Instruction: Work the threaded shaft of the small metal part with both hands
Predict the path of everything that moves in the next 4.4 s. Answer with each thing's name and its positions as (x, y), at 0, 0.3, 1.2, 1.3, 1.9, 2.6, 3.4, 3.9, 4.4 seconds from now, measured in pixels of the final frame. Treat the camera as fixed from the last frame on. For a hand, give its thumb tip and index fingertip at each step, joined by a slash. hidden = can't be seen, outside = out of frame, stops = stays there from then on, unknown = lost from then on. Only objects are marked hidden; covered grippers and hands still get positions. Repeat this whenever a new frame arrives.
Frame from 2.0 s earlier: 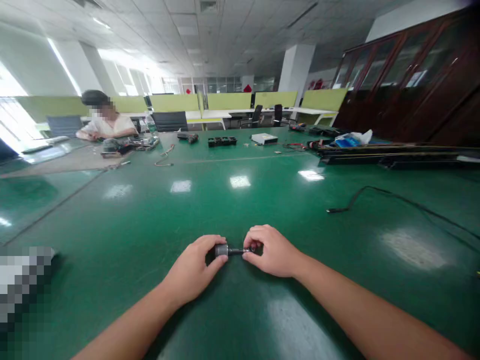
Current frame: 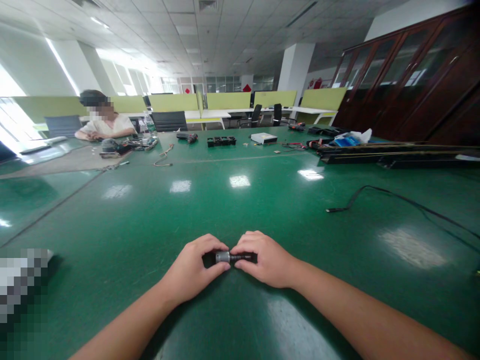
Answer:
small black coil spring: (238, 257) (238, 257) (239, 259) (240, 258) (240, 258) (242, 257) (258, 253) (239, 257) (239, 253)
right hand: (236, 265)/(230, 258) (236, 265)/(231, 259) (240, 265)/(235, 261) (240, 264)/(236, 261) (240, 264)/(237, 261) (245, 262)/(242, 259) (260, 258)/(259, 257) (251, 265)/(230, 242) (244, 257)/(229, 232)

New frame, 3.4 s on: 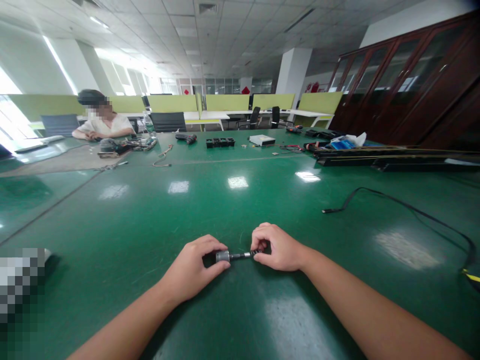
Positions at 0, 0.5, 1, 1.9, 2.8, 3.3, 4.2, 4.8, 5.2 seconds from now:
small black coil spring: (257, 252) (237, 255) (237, 252) (235, 255) (237, 257) stops
right hand: (258, 257)/(257, 256) (249, 264)/(229, 242) (243, 256)/(228, 231) (242, 257)/(226, 238) (234, 264)/(230, 259) (235, 263)/(231, 259) (236, 265)/(234, 260) (236, 264)/(237, 260) (237, 263)/(238, 260)

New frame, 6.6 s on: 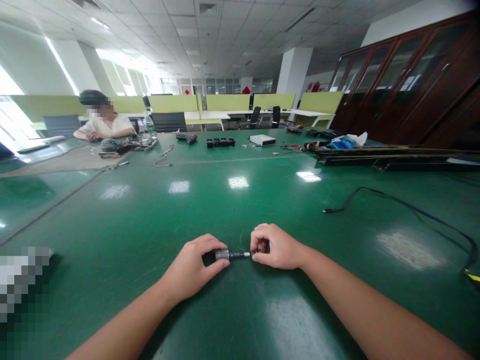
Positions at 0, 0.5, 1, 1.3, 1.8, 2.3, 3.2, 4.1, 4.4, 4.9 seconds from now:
small black coil spring: (256, 252) (236, 256) (236, 256) (236, 255) (236, 256) (238, 254) (238, 255) (239, 256) (240, 257) (246, 256)
right hand: (256, 257)/(256, 256) (243, 265)/(232, 254) (243, 262)/(234, 252) (240, 263)/(234, 256) (237, 262)/(231, 256) (236, 262)/(231, 253) (234, 261)/(233, 256) (239, 262)/(237, 259) (244, 262)/(242, 259) (249, 262)/(248, 259)

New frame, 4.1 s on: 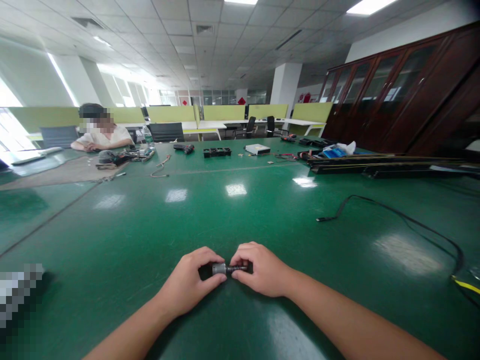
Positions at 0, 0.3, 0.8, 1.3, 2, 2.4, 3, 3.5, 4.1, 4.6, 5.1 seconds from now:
small black coil spring: (235, 268) (236, 268) (242, 267) (255, 263) (233, 267) (233, 268) (233, 268) (234, 269) (234, 268) (236, 268) (241, 268)
right hand: (235, 275)/(233, 271) (240, 274)/(238, 271) (245, 273)/(244, 271) (255, 267)/(255, 266) (242, 276)/(225, 256) (234, 277)/(229, 268) (231, 275)/(227, 270) (234, 274)/(230, 270) (234, 280)/(232, 272) (236, 275)/(234, 270) (243, 275)/(243, 271)

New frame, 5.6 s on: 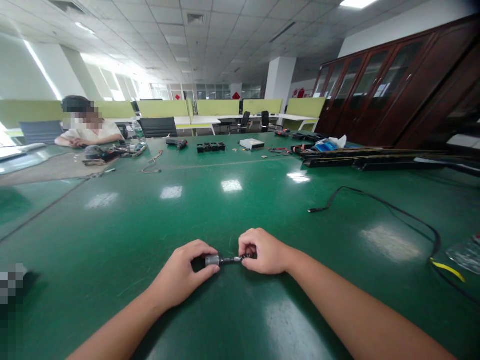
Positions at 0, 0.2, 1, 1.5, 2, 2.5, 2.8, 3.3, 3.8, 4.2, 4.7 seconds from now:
small black coil spring: (246, 257) (248, 255) (226, 261) (226, 260) (226, 261) (226, 262) (227, 261) (227, 261) (229, 261) (230, 261) (240, 258)
right hand: (247, 262)/(244, 261) (248, 261)/(246, 260) (235, 269)/(219, 252) (230, 268)/(221, 259) (228, 268)/(223, 261) (228, 270)/(223, 263) (227, 270)/(222, 263) (227, 269)/(225, 264) (230, 268)/(227, 264) (233, 267)/(232, 264) (242, 264)/(241, 263)

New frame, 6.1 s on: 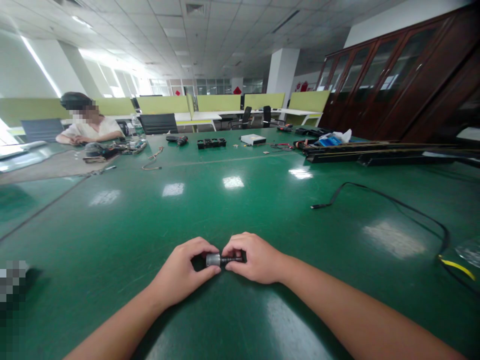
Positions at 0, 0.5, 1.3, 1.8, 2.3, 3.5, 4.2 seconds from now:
small black coil spring: (228, 259) (228, 259) (230, 259) (232, 259) (241, 257) (228, 259) (228, 258)
right hand: (230, 267)/(224, 262) (229, 266)/(224, 262) (231, 269)/(228, 263) (233, 266)/(234, 261) (242, 263)/(242, 259) (231, 267)/(225, 255) (227, 265)/(225, 261)

